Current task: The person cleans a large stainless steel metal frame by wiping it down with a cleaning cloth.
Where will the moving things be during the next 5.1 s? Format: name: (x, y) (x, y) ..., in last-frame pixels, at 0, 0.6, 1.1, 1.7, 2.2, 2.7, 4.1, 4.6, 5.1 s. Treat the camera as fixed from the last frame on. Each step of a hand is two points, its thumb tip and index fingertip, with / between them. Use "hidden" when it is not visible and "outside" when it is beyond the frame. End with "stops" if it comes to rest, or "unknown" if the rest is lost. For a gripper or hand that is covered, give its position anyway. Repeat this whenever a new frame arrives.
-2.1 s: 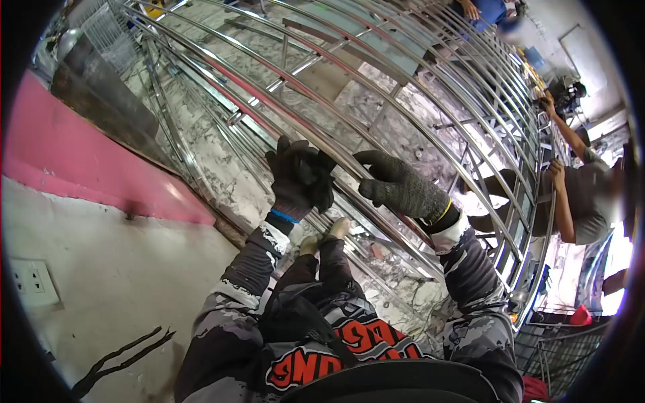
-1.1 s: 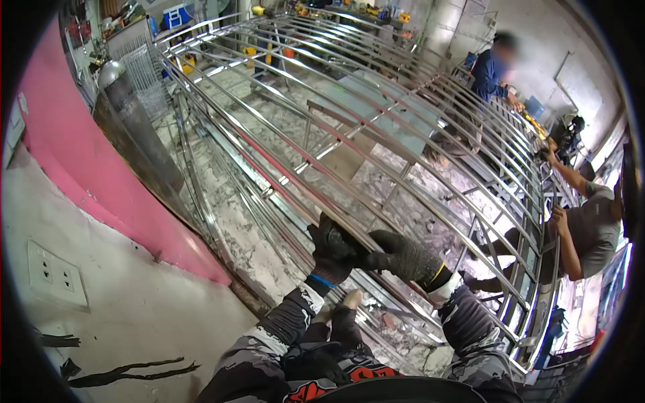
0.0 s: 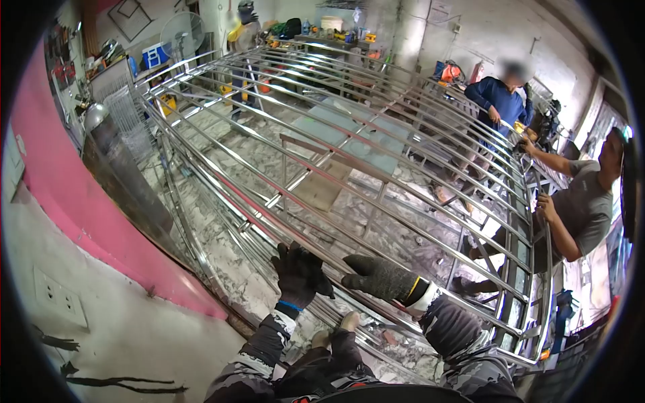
black cleaning cloth: (316, 276) (306, 270) (286, 261) (283, 257) (323, 271) (310, 256) (237, 233) (249, 230) (243, 225)
left hand: (316, 268)/(311, 248) (281, 248)/(280, 235) (262, 241)/(262, 234) (269, 249)/(278, 247) (301, 257)/(316, 255) (286, 240)/(297, 235) (231, 224)/(239, 221) (243, 216)/(248, 223) (230, 213)/(231, 216)

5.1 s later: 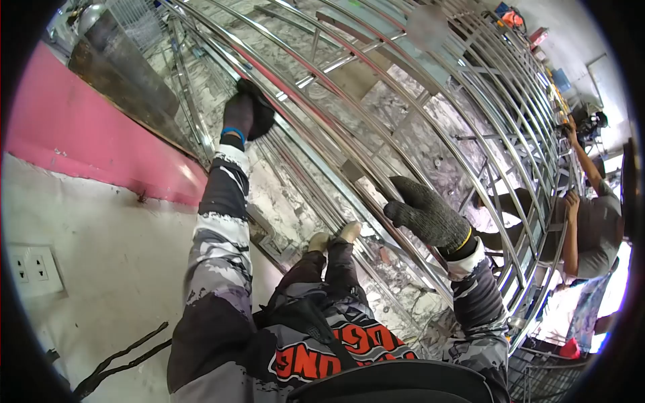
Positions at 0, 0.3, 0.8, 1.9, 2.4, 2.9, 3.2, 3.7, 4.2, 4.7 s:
black cleaning cloth: (259, 109) (248, 93) (222, 76) (264, 110) (273, 110) (286, 115) (343, 167) (274, 93) (260, 81) (254, 71)
left hand: (245, 93)/(245, 97) (232, 79)/(240, 80) (242, 61)/(243, 65) (289, 100)/(283, 98) (284, 120)/(278, 112) (305, 115)/(294, 106) (344, 171)/(339, 151) (275, 78)/(263, 65) (250, 69)/(253, 80) (255, 66)/(257, 72)
right hand: (387, 205)/(389, 185) (386, 209)/(385, 185) (384, 204)/(381, 185) (392, 206)/(387, 190) (416, 183)/(402, 171) (420, 169)/(414, 160) (410, 178)/(405, 165) (407, 186)/(405, 170) (401, 182)/(395, 166) (398, 182)/(390, 168)

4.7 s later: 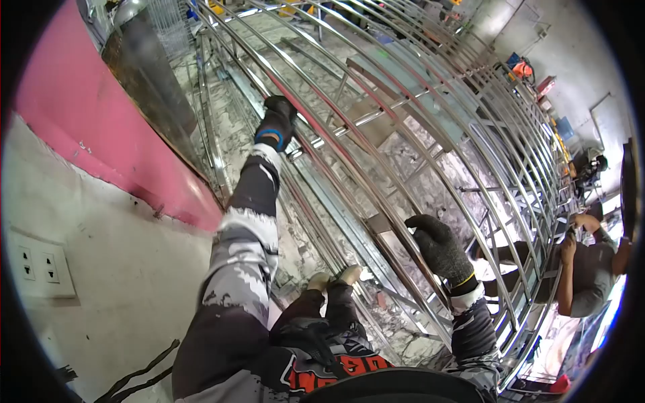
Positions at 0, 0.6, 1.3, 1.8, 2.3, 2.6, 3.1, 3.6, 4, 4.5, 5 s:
black cleaning cloth: (286, 111) (296, 130) (238, 70) (263, 96) (236, 85) (242, 106) (356, 165) (256, 78) (433, 267) (304, 117) (266, 25)
left hand: (288, 107)/(288, 112) (300, 112)/(302, 115) (252, 84)/(245, 90) (261, 77)/(265, 85) (252, 75)/(248, 70) (245, 77)/(241, 82) (354, 190)/(359, 173) (265, 67)/(266, 60) (426, 275)/(429, 264) (307, 100)/(300, 96) (278, 17)/(278, 23)
right hand: (415, 237)/(409, 224) (420, 236)/(411, 230) (412, 227)/(409, 218) (401, 203)/(398, 196) (408, 197)/(409, 188) (408, 196)/(409, 186) (413, 197)/(414, 188) (421, 192)/(422, 185) (423, 201)/(425, 188) (425, 213)/(424, 207) (461, 213)/(459, 208)

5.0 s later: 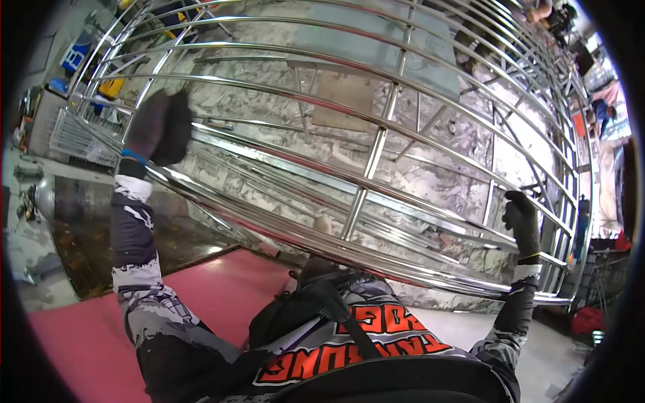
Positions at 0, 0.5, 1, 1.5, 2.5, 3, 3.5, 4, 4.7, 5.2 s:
black cleaning cloth: (176, 127) (385, 177) (411, 206) (327, 179) (335, 182) (325, 181) (454, 201) (212, 137) (298, 162) (266, 94)
left hand: (180, 107)/(185, 109) (372, 196)/(393, 174) (416, 216)/(418, 202) (327, 176)/(341, 152) (327, 180)/(344, 157) (316, 178)/(312, 157) (446, 224)/(462, 203) (213, 136)/(205, 124) (285, 177)/(284, 169) (262, 109)/(274, 99)
right hand: (509, 204)/(505, 197) (496, 211)/(497, 198) (480, 229)/(477, 217) (466, 226)/(462, 213) (461, 220)/(463, 204) (446, 206)/(446, 189) (471, 189)/(469, 177) (467, 191)/(466, 185) (436, 224)/(431, 209) (360, 147)/(360, 131)

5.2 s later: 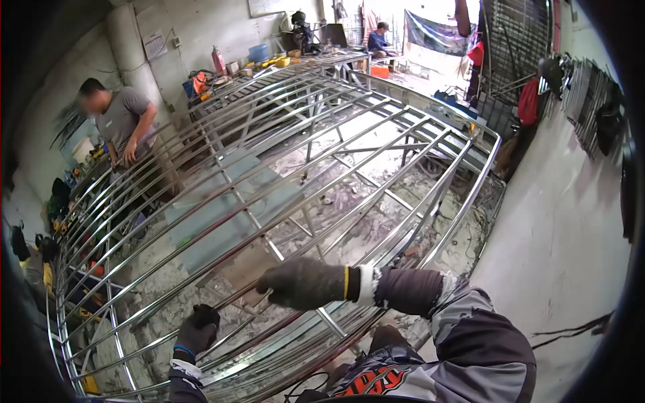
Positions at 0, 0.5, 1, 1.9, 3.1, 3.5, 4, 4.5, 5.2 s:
black cleaning cloth: (207, 318) (234, 306) (252, 280) (259, 268) (241, 292) (266, 273) (218, 311) (138, 353) (168, 342)
left hand: (215, 329)/(214, 316) (237, 319)/(236, 294) (245, 280)/(228, 264) (261, 291)/(257, 272) (247, 308)/(233, 289) (276, 285)/(266, 267) (218, 318)/(207, 316) (140, 350)/(132, 348) (172, 347)/(163, 348)
right hand: (274, 297)/(266, 290) (267, 313)/(250, 282) (265, 281)/(257, 271) (266, 275)/(268, 258) (268, 284)/(263, 277) (265, 281)/(261, 273) (278, 280)/(276, 271) (273, 285)/(271, 277) (276, 277)/(268, 250)

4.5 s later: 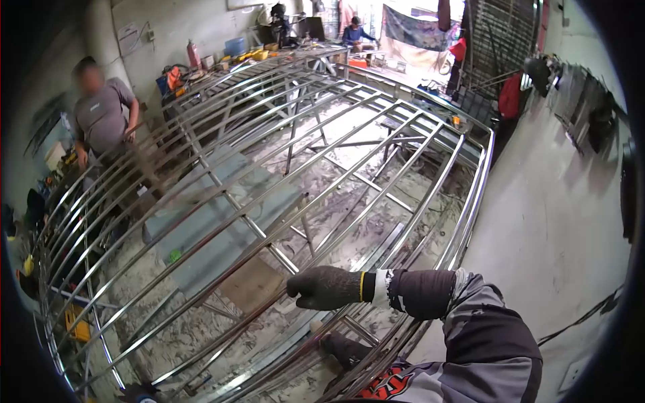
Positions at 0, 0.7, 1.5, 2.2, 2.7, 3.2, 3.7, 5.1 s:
black cleaning cloth: (144, 390) (173, 373) (170, 372) (189, 360) (273, 302) (369, 215) (220, 342) (157, 338)
left hand: (146, 386)/(136, 385) (179, 378)/(168, 380) (172, 375)/(167, 379) (192, 369)/(187, 366) (279, 312)/(267, 283) (367, 229)/(352, 203) (224, 351)/(208, 332) (153, 320)/(157, 328)
right hand: (300, 305)/(295, 295) (300, 294)/(287, 264) (319, 319)/(301, 302) (312, 329)/(296, 313) (309, 334)/(291, 321) (300, 292)/(286, 277) (307, 294)/(296, 282) (307, 293)/(304, 284)

